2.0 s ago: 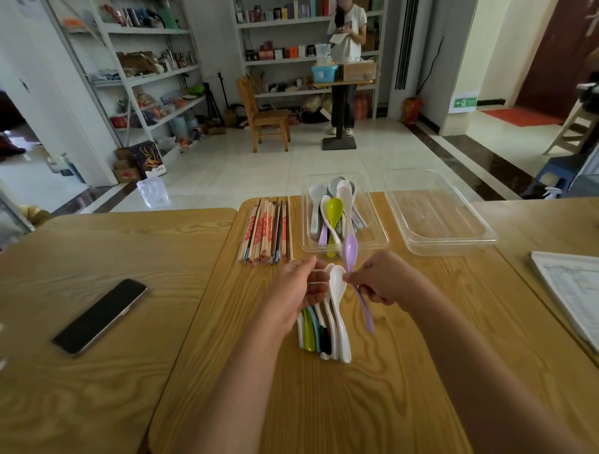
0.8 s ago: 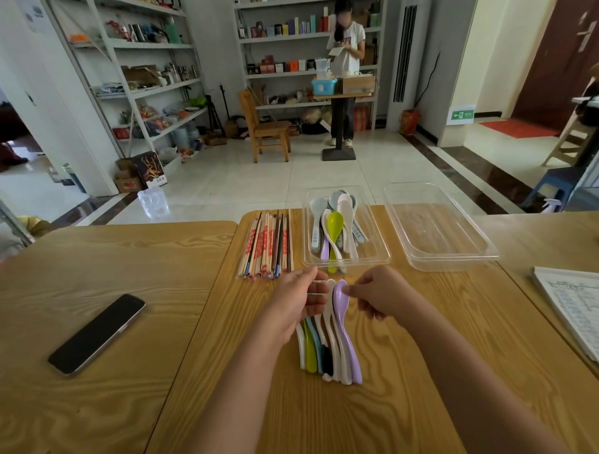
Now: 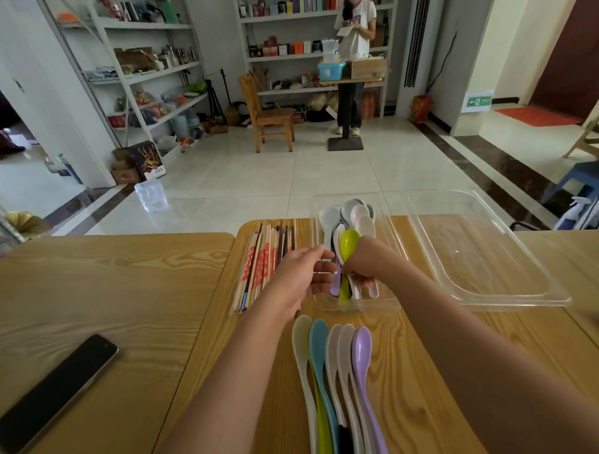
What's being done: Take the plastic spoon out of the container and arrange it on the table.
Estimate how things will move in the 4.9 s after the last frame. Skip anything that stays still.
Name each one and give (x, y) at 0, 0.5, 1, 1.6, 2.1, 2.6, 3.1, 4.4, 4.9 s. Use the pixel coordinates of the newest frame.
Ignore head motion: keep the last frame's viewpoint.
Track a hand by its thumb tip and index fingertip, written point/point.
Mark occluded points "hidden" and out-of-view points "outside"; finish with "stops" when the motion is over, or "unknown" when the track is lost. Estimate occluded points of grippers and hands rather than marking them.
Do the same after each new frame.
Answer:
white plastic spoon: (341, 260) (343, 244) (400, 394) (382, 405) (371, 395) (368, 383) (371, 390) stops
white plastic spoon: (367, 234) (367, 234) (367, 234) (367, 234) (367, 234) (367, 234) (367, 234) (398, 380) (382, 384)
left hand: (320, 245)/(334, 257) (313, 245)/(331, 257) (337, 367)/(357, 381) (336, 369)/(354, 378) (333, 366)/(352, 378) (331, 353)/(350, 362) (320, 282)/(338, 291) (345, 361)/(365, 374) (349, 368)/(368, 378)
right hand: (350, 269)/(355, 277) (345, 257)/(354, 263) (399, 413)/(408, 432) (379, 412)/(384, 417) (366, 387)/(364, 367) (359, 360)/(357, 339) (372, 276)/(372, 285) (406, 420)/(406, 421) (386, 404)/(385, 393)

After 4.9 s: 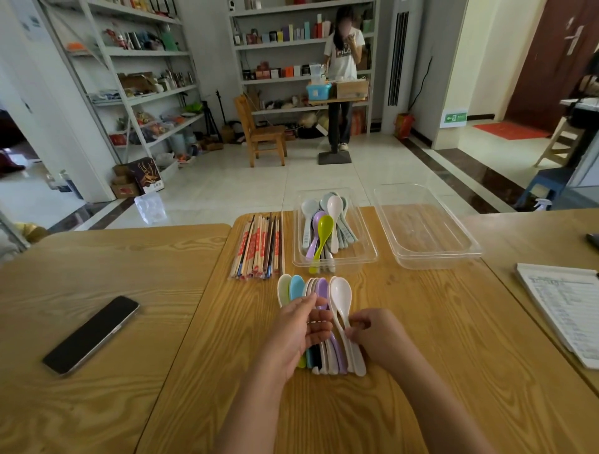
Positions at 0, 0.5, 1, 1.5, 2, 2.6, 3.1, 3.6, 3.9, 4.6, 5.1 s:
lime green plastic spoon: (322, 240) (322, 240) (322, 240) (320, 233) (327, 208) (358, 316) (352, 318) (346, 319) (340, 301) stops
left hand: (315, 294)/(330, 303) (313, 291)/(328, 299) (301, 242)/(314, 248) (301, 226)/(312, 231) (300, 222)/(312, 228) (322, 288)/(336, 297) (319, 290)/(333, 298) (316, 284)/(330, 293) (308, 270)/(322, 276) (292, 221)/(304, 225) (289, 224)/(302, 229)
right hand: (346, 328)/(347, 324) (351, 319)/(350, 309) (334, 238)/(337, 249) (323, 240)/(325, 239) (330, 213)/(330, 221) (355, 310)/(359, 323) (350, 307)/(354, 318) (351, 309)/(350, 315) (356, 291)/(359, 303) (313, 247)/(320, 231) (313, 238)/(313, 240)

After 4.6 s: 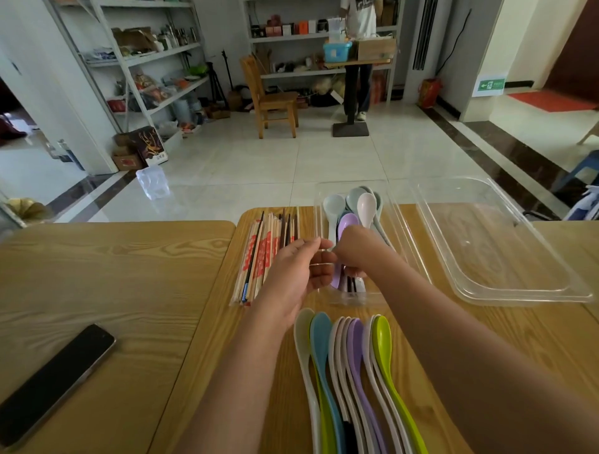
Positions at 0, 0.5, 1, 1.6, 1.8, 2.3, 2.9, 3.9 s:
short purple plastic spoon: (342, 248) (344, 245) (403, 317) (395, 356) (387, 357) (382, 361) (388, 378) (388, 378)
left hand: (316, 239)/(333, 245) (313, 247)/(331, 253) (365, 327)/(383, 337) (380, 361)/(399, 377) (373, 359)/(393, 372) (368, 354)/(385, 368) (355, 301)/(373, 312) (339, 239)/(356, 248)
right hand: (339, 264)/(348, 242) (341, 254)/(342, 260) (420, 345)/(409, 354) (414, 389)/(406, 388) (404, 390)/(396, 405) (389, 386)/(380, 372) (396, 303)/(393, 302) (377, 233)/(378, 240)

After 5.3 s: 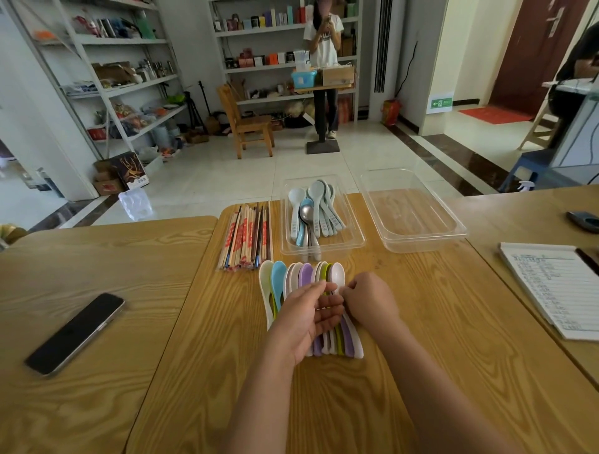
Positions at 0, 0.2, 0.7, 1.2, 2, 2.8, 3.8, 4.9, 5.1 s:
pale blue plastic spoon: (316, 205) (316, 205) (316, 205) (314, 198) (341, 214) (368, 303) stops
left hand: (323, 281)/(340, 288) (321, 277)/(335, 284) (308, 258)/(322, 263) (293, 203)/(305, 209) (289, 214)/(305, 216) (348, 282)/(361, 289) (311, 234)/(324, 237) (290, 197)/(300, 201) (289, 197)/(300, 199)
right hand: (343, 286)/(348, 294) (342, 285)/(347, 293) (342, 265)/(348, 280) (320, 206)/(322, 210) (339, 221)/(339, 227) (370, 303)/(367, 304) (354, 238)/(349, 239) (315, 203)/(317, 203) (326, 198)/(325, 196)

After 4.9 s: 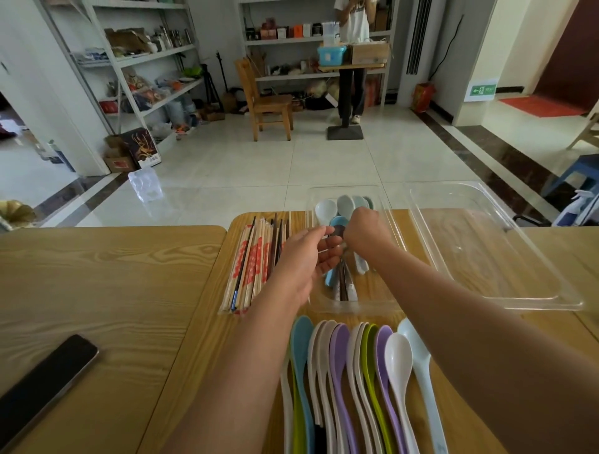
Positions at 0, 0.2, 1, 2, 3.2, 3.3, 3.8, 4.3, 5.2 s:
pale blue plastic spoon: (352, 231) (358, 226) (433, 384) (418, 368) stops
pale blue plastic spoon: (365, 231) (365, 231) (365, 231) (365, 231) (365, 231) (359, 229) (364, 230) (446, 337) (441, 401)
left hand: (324, 227)/(336, 231) (324, 232)/(339, 235) (411, 373)/(418, 368) (396, 365)/(414, 366) (337, 221)/(350, 225) (336, 219)/(348, 222) (338, 220)/(349, 224) (374, 330)/(394, 334) (396, 372)/(412, 372)
right hand: (351, 227)/(354, 227) (370, 226)/(367, 221) (441, 406)/(443, 427) (438, 406)/(441, 413) (373, 232)/(366, 234) (369, 234)/(365, 234) (368, 227)/(369, 225) (446, 349)/(452, 361) (440, 405)/(455, 426)

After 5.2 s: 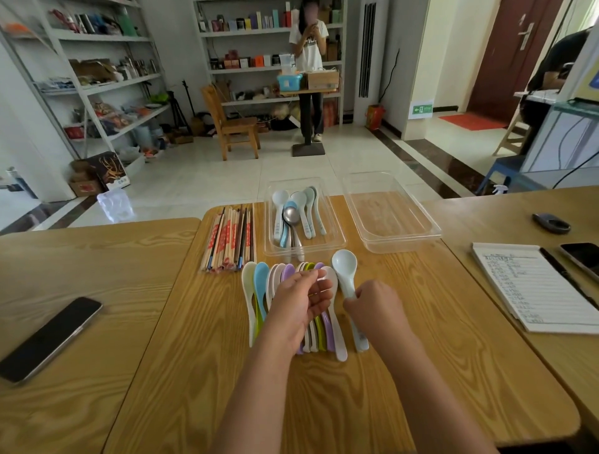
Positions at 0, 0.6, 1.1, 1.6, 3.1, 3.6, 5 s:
pale blue plastic spoon: (279, 212) (279, 212) (279, 212) (285, 221) (372, 298) (371, 299) hidden
left hand: (316, 271)/(327, 273) (315, 271)/(326, 272) (277, 210)/(287, 213) (263, 198)/(273, 200) (352, 282)/(365, 286) (350, 281)/(363, 285) (256, 199)/(266, 201)
right hand: (352, 300)/(359, 307) (347, 291)/(357, 296) (302, 215)/(308, 227) (283, 217)/(284, 215) (372, 301)/(378, 311) (374, 300)/(382, 301) (283, 214)/(282, 216)

